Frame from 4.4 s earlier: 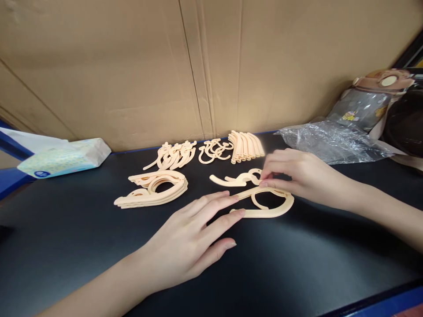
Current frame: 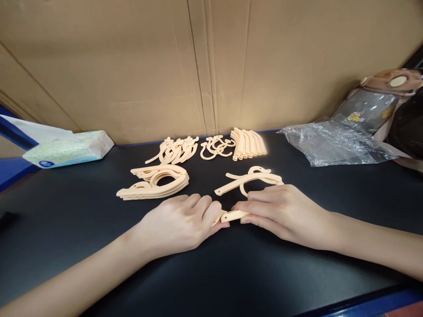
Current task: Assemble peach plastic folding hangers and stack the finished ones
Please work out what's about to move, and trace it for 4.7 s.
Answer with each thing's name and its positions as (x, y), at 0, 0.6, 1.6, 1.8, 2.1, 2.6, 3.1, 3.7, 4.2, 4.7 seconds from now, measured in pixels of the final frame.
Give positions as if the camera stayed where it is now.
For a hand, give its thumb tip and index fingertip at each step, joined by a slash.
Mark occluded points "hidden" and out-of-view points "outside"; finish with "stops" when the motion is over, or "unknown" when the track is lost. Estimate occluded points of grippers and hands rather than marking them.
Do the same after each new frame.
peach folding hanger body with hook: (251, 190) (251, 191) (251, 190) (250, 189) (249, 191) (247, 200) (252, 207) (252, 206) (250, 202) (243, 204)
small peach hanger clip: (218, 218) (217, 219) (216, 221) (216, 223) (216, 226) (216, 232) (216, 237) (226, 233) (230, 223) (222, 199)
left hand: (224, 220)/(205, 220) (224, 225)/(204, 223) (229, 224)/(209, 224) (226, 222)/(213, 223) (223, 220)/(212, 225) (221, 225)/(210, 227) (221, 230)/(231, 217) (214, 220)/(237, 214) (219, 233)/(236, 221) (215, 207)/(225, 200)
right hand: (245, 219)/(237, 215) (245, 219)/(235, 212) (244, 217)/(236, 212) (241, 219)/(236, 212) (243, 224)/(235, 208) (249, 190)/(244, 192) (258, 183)/(242, 182) (256, 185)/(245, 180) (255, 188)/(244, 185) (245, 211)/(248, 204)

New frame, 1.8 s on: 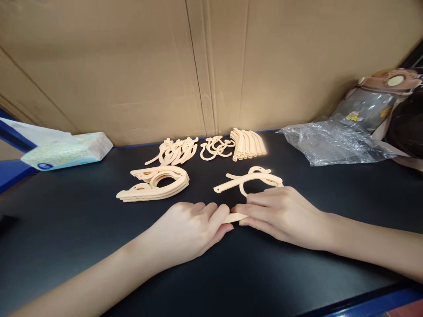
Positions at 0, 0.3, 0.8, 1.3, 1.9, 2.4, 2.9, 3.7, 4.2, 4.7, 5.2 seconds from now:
peach folding hanger body with hook: (251, 189) (250, 192) (248, 200) (253, 207) (254, 206) (251, 202) (245, 205) (227, 224) (219, 222) (215, 219) (219, 218)
small peach hanger clip: (218, 224) (218, 227) (218, 232) (218, 238) (228, 233) (232, 223) (223, 199) (225, 196) (226, 198) (225, 198) (228, 191)
small peach hanger clip: (251, 173) (251, 173) (251, 173) (251, 173) (251, 173) (251, 173) (251, 173) (251, 173) (251, 173) (246, 176) (255, 182)
left hand: (228, 223)/(215, 224) (225, 220)/(213, 225) (222, 225)/(212, 228) (223, 230)/(233, 218) (216, 221)/(239, 214) (221, 233)/(238, 221) (216, 208)/(226, 200) (216, 211)/(220, 195) (210, 208)/(222, 196) (209, 201)/(223, 199) (214, 209)/(229, 202)
right hand: (243, 219)/(237, 213) (245, 224)/(237, 208) (250, 190)/(246, 192) (259, 183)/(243, 182) (257, 185)/(245, 180) (256, 188)/(245, 185) (247, 211)/(249, 204) (242, 244)/(238, 227) (247, 216)/(244, 204) (253, 187)/(246, 174) (257, 177)/(264, 181)

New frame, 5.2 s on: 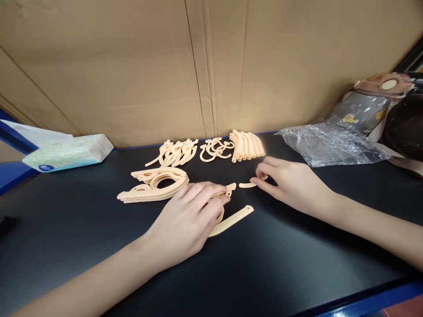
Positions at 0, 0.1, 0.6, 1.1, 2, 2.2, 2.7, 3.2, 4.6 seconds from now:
peach folding hanger body with hook: (218, 217) (224, 216) (220, 214) (219, 214) (214, 211) (216, 212) (219, 214) (219, 211) (223, 205)
small peach hanger clip: (253, 183) (255, 183) (266, 188) (251, 184) (255, 185) (255, 185) (256, 185) (250, 189) (252, 199)
left hand: (214, 210)/(228, 202) (225, 222)/(231, 213) (223, 223)/(222, 225) (221, 223)/(221, 223) (217, 206)/(226, 207) (217, 207)/(228, 205) (216, 212)/(228, 203) (223, 222)/(222, 224) (221, 218)/(225, 219)
right hand: (255, 178)/(263, 182) (256, 178)/(261, 180) (256, 181)/(263, 184) (267, 182)/(250, 186) (257, 187)/(259, 189) (257, 183)/(259, 189) (255, 186)/(260, 190) (249, 192)/(249, 197) (248, 204)/(258, 211)

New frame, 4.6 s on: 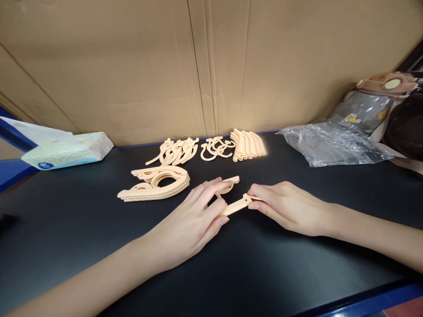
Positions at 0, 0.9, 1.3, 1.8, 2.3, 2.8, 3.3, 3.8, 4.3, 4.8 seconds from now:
small peach hanger clip: (226, 188) (226, 189) (227, 191) (229, 193) stops
small peach hanger clip: (254, 198) (255, 202) (258, 202) (259, 200) (258, 202) (259, 205) (257, 206) (257, 208) (259, 208) (259, 203)
right hand: (250, 204)/(260, 210) (251, 204)/(259, 207) (251, 205)/(263, 211) (248, 210)/(268, 211) (251, 208)/(265, 213) (252, 207)/(262, 210) (253, 208)/(263, 208) (253, 210)/(263, 208) (250, 218)/(260, 205) (250, 215)/(254, 209)

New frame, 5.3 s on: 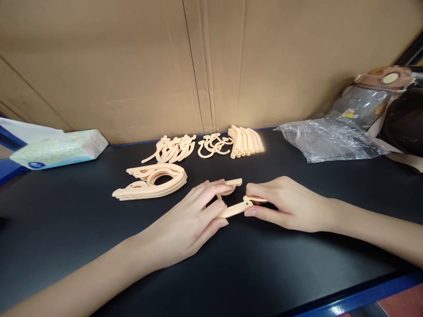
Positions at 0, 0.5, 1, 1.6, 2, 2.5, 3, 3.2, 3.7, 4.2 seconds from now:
peach folding hanger body with hook: (223, 207) (224, 208) (225, 208) (225, 208) (226, 209) (226, 209) (222, 209) (217, 212) (212, 216) (209, 217)
small peach hanger clip: (227, 192) (228, 194) (228, 194) (228, 194) (229, 195) (229, 195) (230, 189) (224, 180) (224, 185) (221, 184)
small peach hanger clip: (256, 199) (258, 205) (257, 208) (258, 208) (261, 207) (261, 207) (266, 210) (268, 220) (251, 214) (241, 216)
left hand: (222, 221)/(225, 219) (223, 221)/(224, 224) (224, 221)/(223, 226) (224, 221)/(223, 225) (223, 223)/(224, 225) (223, 221)/(225, 224) (225, 224)/(226, 220) (231, 235)/(226, 207) (213, 207)/(225, 196) (213, 205)/(221, 196)
right hand: (245, 211)/(258, 211) (247, 212)/(258, 208) (247, 213)/(258, 205) (246, 209)/(260, 205) (247, 211)/(260, 206) (247, 210)/(261, 207) (251, 216)/(265, 212) (256, 236)/(261, 222) (258, 234)/(256, 235) (256, 238)/(249, 239)

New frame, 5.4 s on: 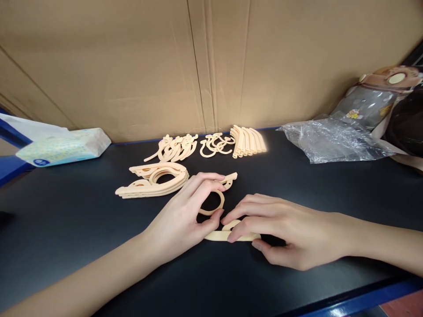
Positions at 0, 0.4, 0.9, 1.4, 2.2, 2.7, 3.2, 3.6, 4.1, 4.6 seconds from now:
peach folding hanger body with hook: (213, 215) (215, 215) (221, 211) (229, 208) (231, 206) (233, 210) (244, 211) (239, 203) (239, 198) (239, 201)
small peach hanger clip: (227, 184) (229, 189) (233, 193) (230, 181) (221, 179) (223, 188) (225, 198) (221, 195) (219, 190) hidden
small peach hanger clip: (233, 225) (232, 222) (235, 210) (242, 189) (245, 186) (243, 186) (225, 216) (223, 211) (220, 208) (218, 211)
left hand: (218, 206)/(226, 194) (218, 211)/(227, 194) (221, 210)/(228, 194) (200, 208)/(239, 200) (204, 207)/(233, 195) (209, 202)/(234, 187) (230, 230)/(231, 180) (226, 221)/(231, 183) (227, 220)/(228, 178) (227, 221)/(232, 182)
right hand: (260, 241)/(234, 249) (252, 235)/(235, 232) (252, 218)/(239, 214) (260, 188)/(244, 193) (265, 186)/(244, 196) (256, 185)/(246, 185) (251, 222)/(234, 196) (252, 194)/(262, 197) (253, 195)/(265, 200) (252, 201)/(260, 206)

